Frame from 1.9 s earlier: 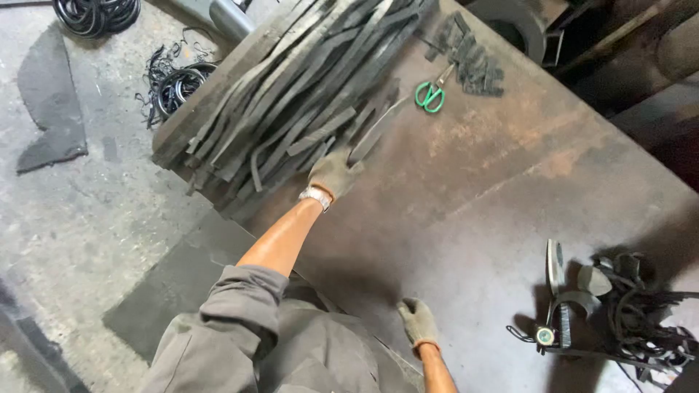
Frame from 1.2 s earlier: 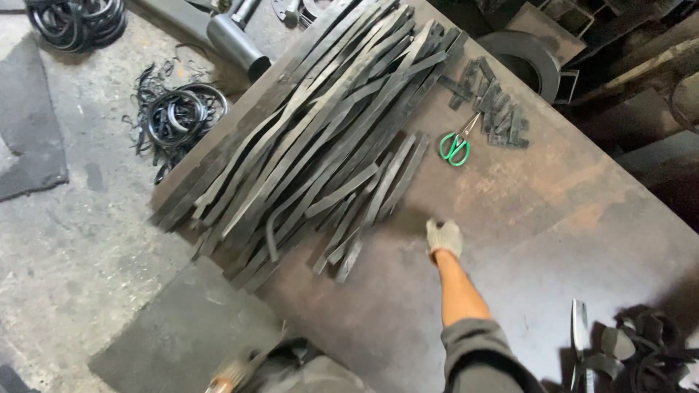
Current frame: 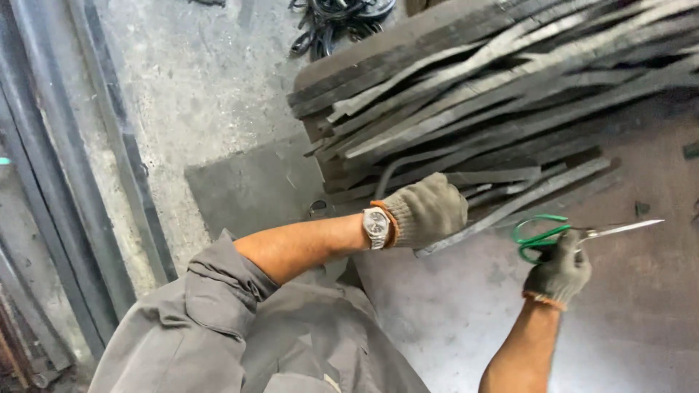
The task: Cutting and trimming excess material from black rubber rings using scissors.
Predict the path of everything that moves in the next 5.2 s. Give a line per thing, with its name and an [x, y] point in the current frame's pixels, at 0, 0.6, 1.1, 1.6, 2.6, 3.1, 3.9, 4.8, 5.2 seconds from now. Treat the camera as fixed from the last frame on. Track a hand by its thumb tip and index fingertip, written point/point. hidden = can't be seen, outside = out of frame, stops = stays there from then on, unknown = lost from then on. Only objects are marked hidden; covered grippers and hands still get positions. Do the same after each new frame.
green-handled scissors: [568, 234] [265, 185] [154, 84] outside outside outside outside outside outside
left hand: [441, 190]/[428, 190] [244, 141]/[260, 145] [125, 31]/[156, 48] outside outside outside outside outside outside
right hand: [573, 233]/[560, 238] [260, 175]/[268, 179] [136, 99]/[150, 97] outside outside outside outside outside outside

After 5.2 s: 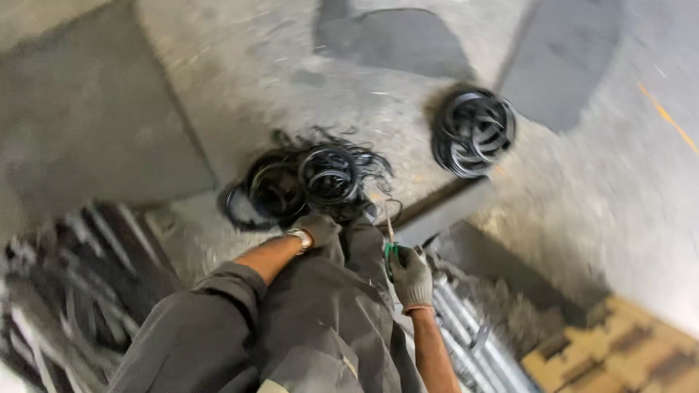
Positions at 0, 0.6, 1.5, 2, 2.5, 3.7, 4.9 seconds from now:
green-handled scissors: [391, 245] [372, 200] [348, 172] [350, 172] [352, 171] [344, 137] [344, 135]
large black rubber ring: [277, 186] [277, 186] [277, 186] [275, 182] [275, 192] [301, 177] [270, 171]
left hand: [336, 227]/[334, 228] [357, 298]/[358, 298] [293, 179]/[292, 184] [258, 160]/[253, 159] [266, 176]/[258, 175] [300, 185]/[293, 178] [240, 192]/[232, 185]
right hand: [392, 252]/[397, 247] [369, 202]/[379, 202] [344, 175]/[349, 173] unknown

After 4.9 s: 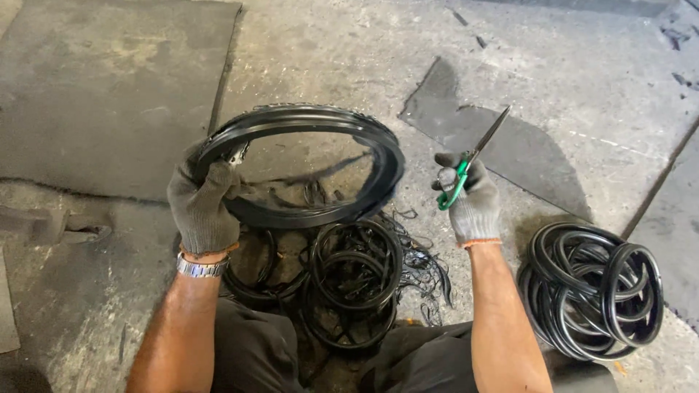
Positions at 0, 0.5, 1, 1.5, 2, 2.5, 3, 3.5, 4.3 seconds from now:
green-handled scissors: [467, 166] [463, 170] [396, 196] [545, 183] [482, 222] [434, 175] [440, 188] [500, 241] [367, 265]
large black rubber ring: [300, 166] [339, 173] [368, 233] [324, 214] [255, 134] [300, 168] [298, 159] [220, 131] [195, 161]
thin black rubber offcut: hidden hidden hidden [469, 197] [438, 232] hidden hidden hidden hidden
left hand: [220, 161]/[214, 145] [276, 168]/[256, 145] [388, 232]/[372, 222] [290, 203]/[284, 190] [175, 177]/[179, 186] [237, 187]/[243, 176] [214, 187]/[228, 166] [96, 190]/[114, 209] [110, 167]/[143, 169]
right hand: [442, 165]/[445, 160] [449, 180]/[449, 170] [395, 192]/[405, 192] [537, 189]/[545, 196] [481, 224]/[490, 241] [417, 181]/[417, 174] [430, 192]/[425, 197] [445, 243]/[446, 252] [354, 257]/[356, 231]

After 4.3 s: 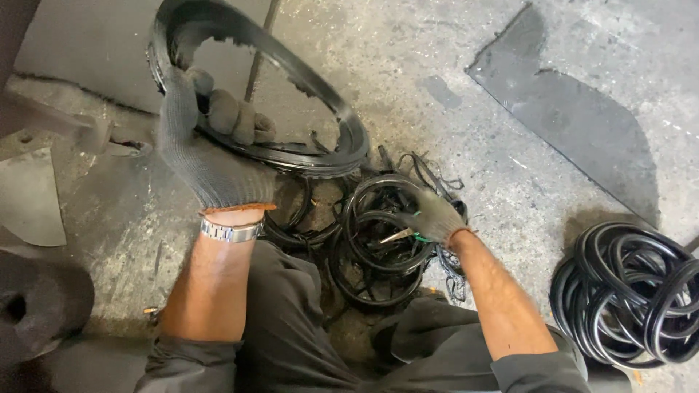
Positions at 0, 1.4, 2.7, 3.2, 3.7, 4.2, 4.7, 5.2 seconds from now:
large black rubber ring: [260, 90] [351, 129] [456, 165] [417, 140] [296, 63] [377, 93] [511, 160] [458, 143]
left hand: [171, 81]/[205, 90] [373, 129]/[371, 152] [431, 151]/[416, 132] [322, 68]/[330, 93] [219, 71]/[248, 92] [290, 67]/[301, 75] [428, 114]/[425, 102] [383, 82]/[381, 82]
right hand: [396, 222]/[402, 195] [596, 241]/[580, 230] [450, 152]/[450, 169] [490, 241]/[475, 248] [592, 306]/[585, 303] [494, 256]/[504, 244] [416, 214]/[406, 184] [396, 233]/[405, 227]

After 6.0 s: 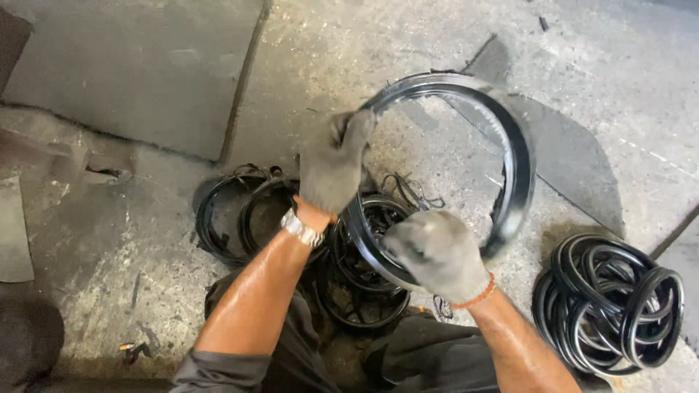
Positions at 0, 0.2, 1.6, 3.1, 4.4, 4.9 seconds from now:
large black rubber ring: [437, 180] [421, 174] [421, 231] [426, 202] [434, 234] [395, 216]
left hand: [365, 118]/[369, 134] [371, 138]/[367, 134] [437, 190]/[416, 185] [387, 158]/[374, 145] [426, 187]/[412, 184] [351, 154]/[354, 151]
right hand: [390, 242]/[395, 241] [461, 185]/[481, 192] [444, 184]/[462, 181] [474, 210]/[488, 208] [437, 187]/[448, 198] [665, 220]/[648, 221]

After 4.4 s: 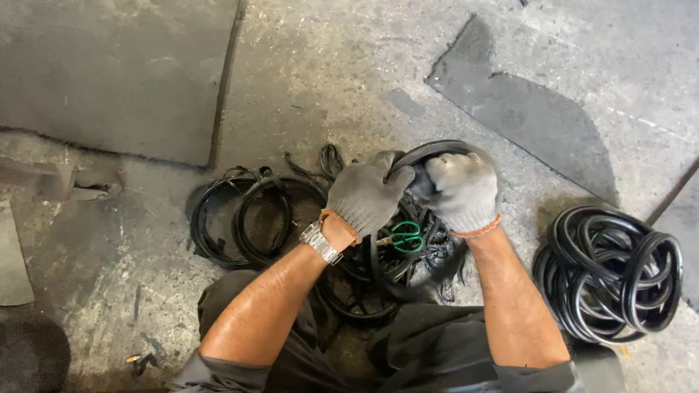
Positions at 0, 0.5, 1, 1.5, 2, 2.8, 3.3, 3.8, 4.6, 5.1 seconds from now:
large black rubber ring: [426, 218] [382, 203] [264, 106] [224, 93] [353, 119] [371, 252] [390, 237] [406, 242] [283, 122] [341, 125]
thin black rubber offcut: hidden [569, 178] [543, 219] [525, 238] hidden hidden hidden hidden hidden hidden
left hand: [412, 171]/[398, 170] [332, 145]/[336, 142] [186, 104]/[188, 96] [167, 117]/[139, 88] [304, 171]/[278, 122] [401, 201]/[396, 203] [417, 184]/[396, 207] [392, 179]/[398, 194] [177, 125]/[221, 120] [263, 154]/[281, 129]
right hand: [425, 172]/[437, 181] [655, 184]/[638, 186] [574, 239]/[584, 247] [515, 214]/[529, 228] [397, 169]/[403, 161] [424, 202]/[415, 194] [421, 181]/[433, 168] [467, 177]/[482, 173] [553, 216]/[556, 232] [478, 179]/[490, 189]

